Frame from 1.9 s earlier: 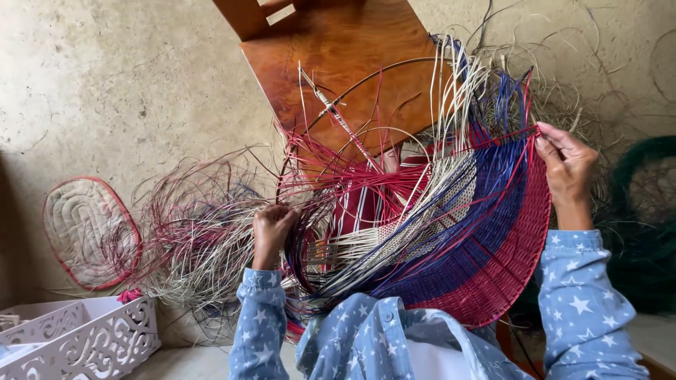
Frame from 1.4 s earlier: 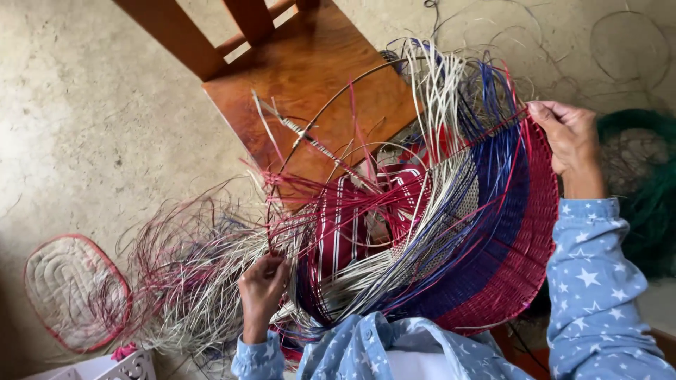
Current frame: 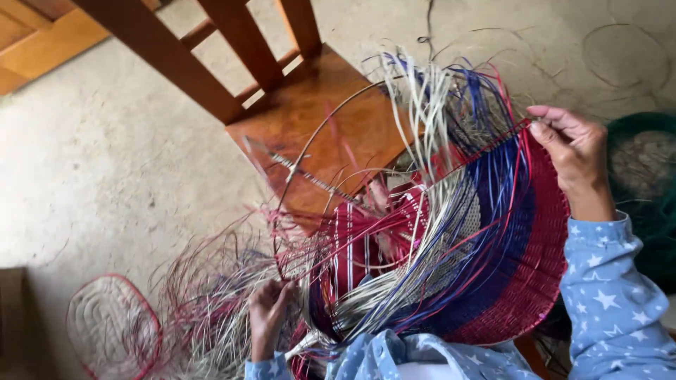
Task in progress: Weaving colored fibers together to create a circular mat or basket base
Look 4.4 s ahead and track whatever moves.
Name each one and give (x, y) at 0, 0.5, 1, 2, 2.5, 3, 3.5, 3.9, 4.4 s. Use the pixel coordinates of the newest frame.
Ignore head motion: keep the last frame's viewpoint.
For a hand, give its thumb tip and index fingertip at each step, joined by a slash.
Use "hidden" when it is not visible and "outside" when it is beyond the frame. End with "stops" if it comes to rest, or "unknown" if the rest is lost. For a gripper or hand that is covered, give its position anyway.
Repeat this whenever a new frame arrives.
red, blue and cream woven fiber mat: (438, 243) (418, 254) (416, 253) (398, 258) (404, 256) (401, 256) (409, 253) (411, 249) (421, 245)
left hand: (293, 283)/(292, 292) (309, 275)/(306, 285) (307, 287)/(305, 292) (301, 293)/(298, 297) (301, 294)/(299, 299) (303, 294)/(301, 296) (301, 296)/(299, 300) (306, 297)/(308, 294) (315, 295)/(318, 293)
right hand: (532, 125)/(531, 110) (469, 158)/(469, 149) (340, 284)/(334, 285) (314, 308)/(302, 307) (326, 306)/(320, 312) (316, 305)/(301, 295) (315, 292)/(310, 288) (317, 277)/(311, 285) (319, 291)/(314, 289)

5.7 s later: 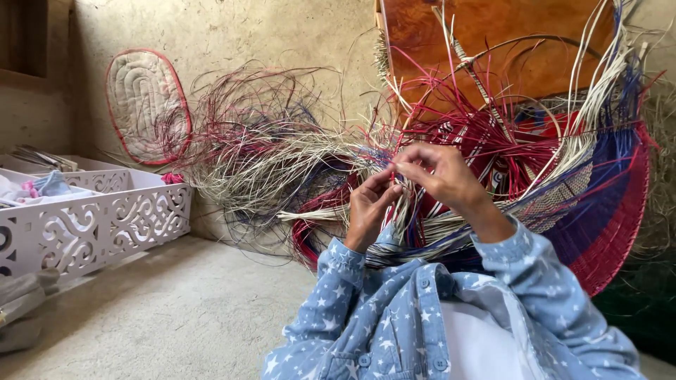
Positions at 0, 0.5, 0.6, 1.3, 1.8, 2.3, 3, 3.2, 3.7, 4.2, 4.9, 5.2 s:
red, blue and cream woven fiber mat: (533, 201) (524, 195) (526, 195) (531, 195) (528, 192) (526, 193) (528, 194) (527, 193) (516, 196) (526, 201) (535, 203) (532, 199)
left hand: (403, 187)/(395, 170) (389, 171)/(393, 174) (390, 172)/(393, 174) (393, 176)/(397, 173) (395, 180)/(400, 171) (396, 180)/(400, 169) (396, 180)/(401, 168) (394, 180)/(398, 168) (395, 185)/(393, 176) (393, 178)/(399, 180) (407, 187)/(411, 190) (407, 190)/(411, 192)
right hand: (395, 167)/(397, 173) (369, 150)/(372, 162) (391, 147)/(393, 159) (406, 168)/(402, 167) (406, 172)/(403, 171) (412, 165)/(405, 169) (414, 171)/(410, 170) (419, 178)/(422, 175) (354, 202)/(355, 198) (399, 190)/(393, 185) (405, 190)/(404, 184) (402, 190)/(403, 188)

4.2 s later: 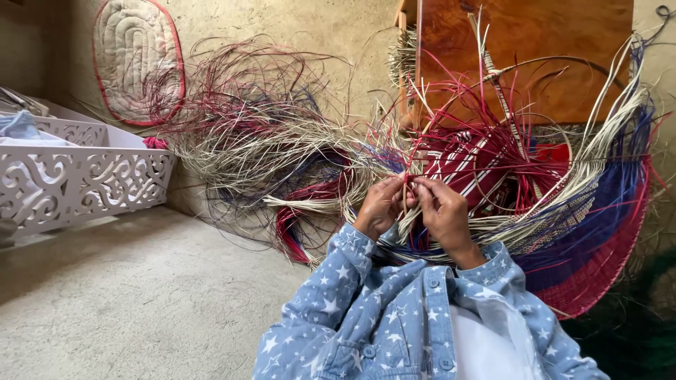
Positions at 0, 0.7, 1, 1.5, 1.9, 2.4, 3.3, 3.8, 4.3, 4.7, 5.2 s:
red, blue and cream woven fiber mat: (539, 216) (544, 220) (542, 215) (543, 217) (539, 216) (533, 215) (533, 213) (530, 214) (529, 210) stops
left hand: (405, 176)/(409, 179) (416, 187)/(419, 191) (415, 190)/(418, 193) (414, 191)/(419, 196) (406, 191)/(404, 179) (412, 193)/(406, 176) (404, 188)/(405, 189) (415, 192)/(417, 180) (416, 191)/(422, 179) (413, 192)/(415, 183) (416, 194)/(415, 184)
right hand: (419, 188)/(412, 182) (421, 188)/(420, 183) (418, 188)/(419, 186) (416, 192)/(415, 187) (415, 190)/(416, 189) (410, 194)/(410, 194) (410, 195)/(409, 193) (426, 193)/(425, 195) stops

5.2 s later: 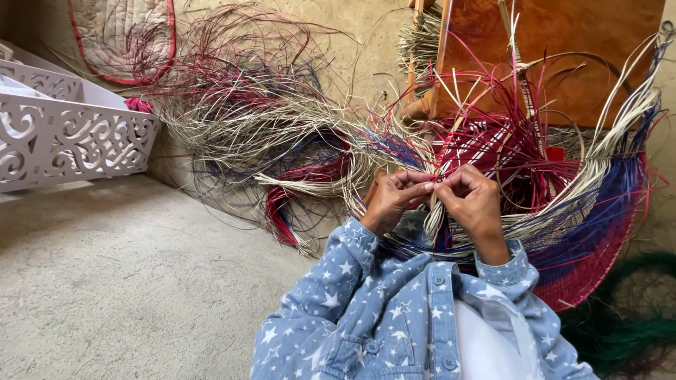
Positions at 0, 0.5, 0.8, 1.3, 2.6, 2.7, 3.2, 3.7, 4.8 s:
left hand: (431, 187)/(430, 177) (431, 184)/(428, 177) (423, 172)/(426, 171) (406, 161)/(408, 163) (416, 160)/(413, 165) (414, 160)/(411, 164) (405, 158)/(402, 164) (402, 156)/(399, 162) (418, 119)/(403, 113)
right hand: (436, 186)/(441, 188) (439, 180)/(442, 182) (432, 181)/(436, 181) (417, 198)/(433, 197) (417, 187)/(421, 195) (416, 187)/(421, 195) (418, 189)/(423, 196) (419, 187)/(424, 190) (566, 200)/(580, 182)

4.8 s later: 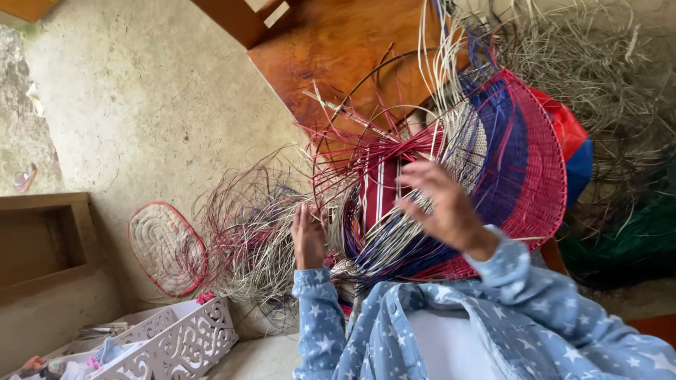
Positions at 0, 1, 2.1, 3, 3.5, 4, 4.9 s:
red, blue and cream woven fiber mat: (454, 185) (452, 183) (425, 206) (424, 206) (421, 201) (417, 204) (421, 209)
left hand: (307, 207)/(304, 205) (453, 250)/(419, 198) (342, 290)/(346, 275) (382, 254)/(367, 223) (423, 219)/(423, 182) (413, 243)/(414, 216) (377, 267)/(364, 236)
right hand: (401, 201)/(400, 181) (565, 169)/(562, 161) (501, 258)/(517, 258) (489, 268)/(509, 278) (486, 265)/(511, 276) (496, 206)/(505, 156) (545, 144)/(524, 112)

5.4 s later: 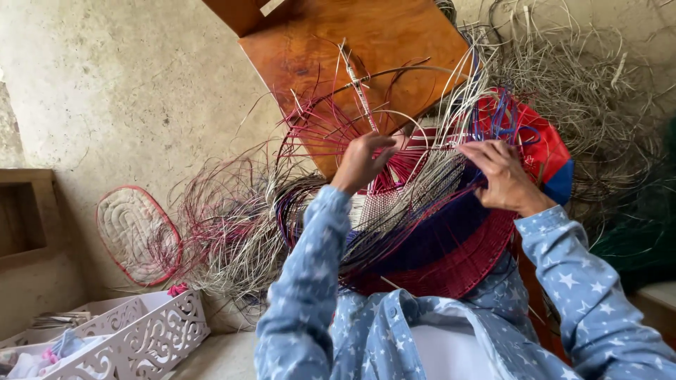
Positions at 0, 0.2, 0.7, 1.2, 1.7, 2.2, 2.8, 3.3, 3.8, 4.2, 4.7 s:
red, blue and cream woven fiber mat: (407, 206) (411, 207) (408, 204) (409, 199) (408, 196) (407, 199) (407, 191) (408, 197) stops
left hand: (397, 155)/(399, 148) (421, 143)/(419, 144) (426, 146)/(427, 147) (426, 142)/(425, 144) (427, 142)/(427, 144) (426, 142)/(424, 142) (432, 139)/(430, 126) (423, 139)/(425, 138) (424, 141)/(424, 140) (422, 134)/(421, 126) (430, 139)/(430, 135)
right hand: (483, 188)/(457, 149) (461, 183)/(449, 147) (443, 168)/(422, 163) (523, 68)/(508, 75) (427, 144)/(438, 139) (433, 113)/(454, 119) (443, 96)/(449, 97) (431, 135)/(447, 135) (429, 136)/(438, 139) (438, 133)/(446, 133) (436, 125)/(443, 129)

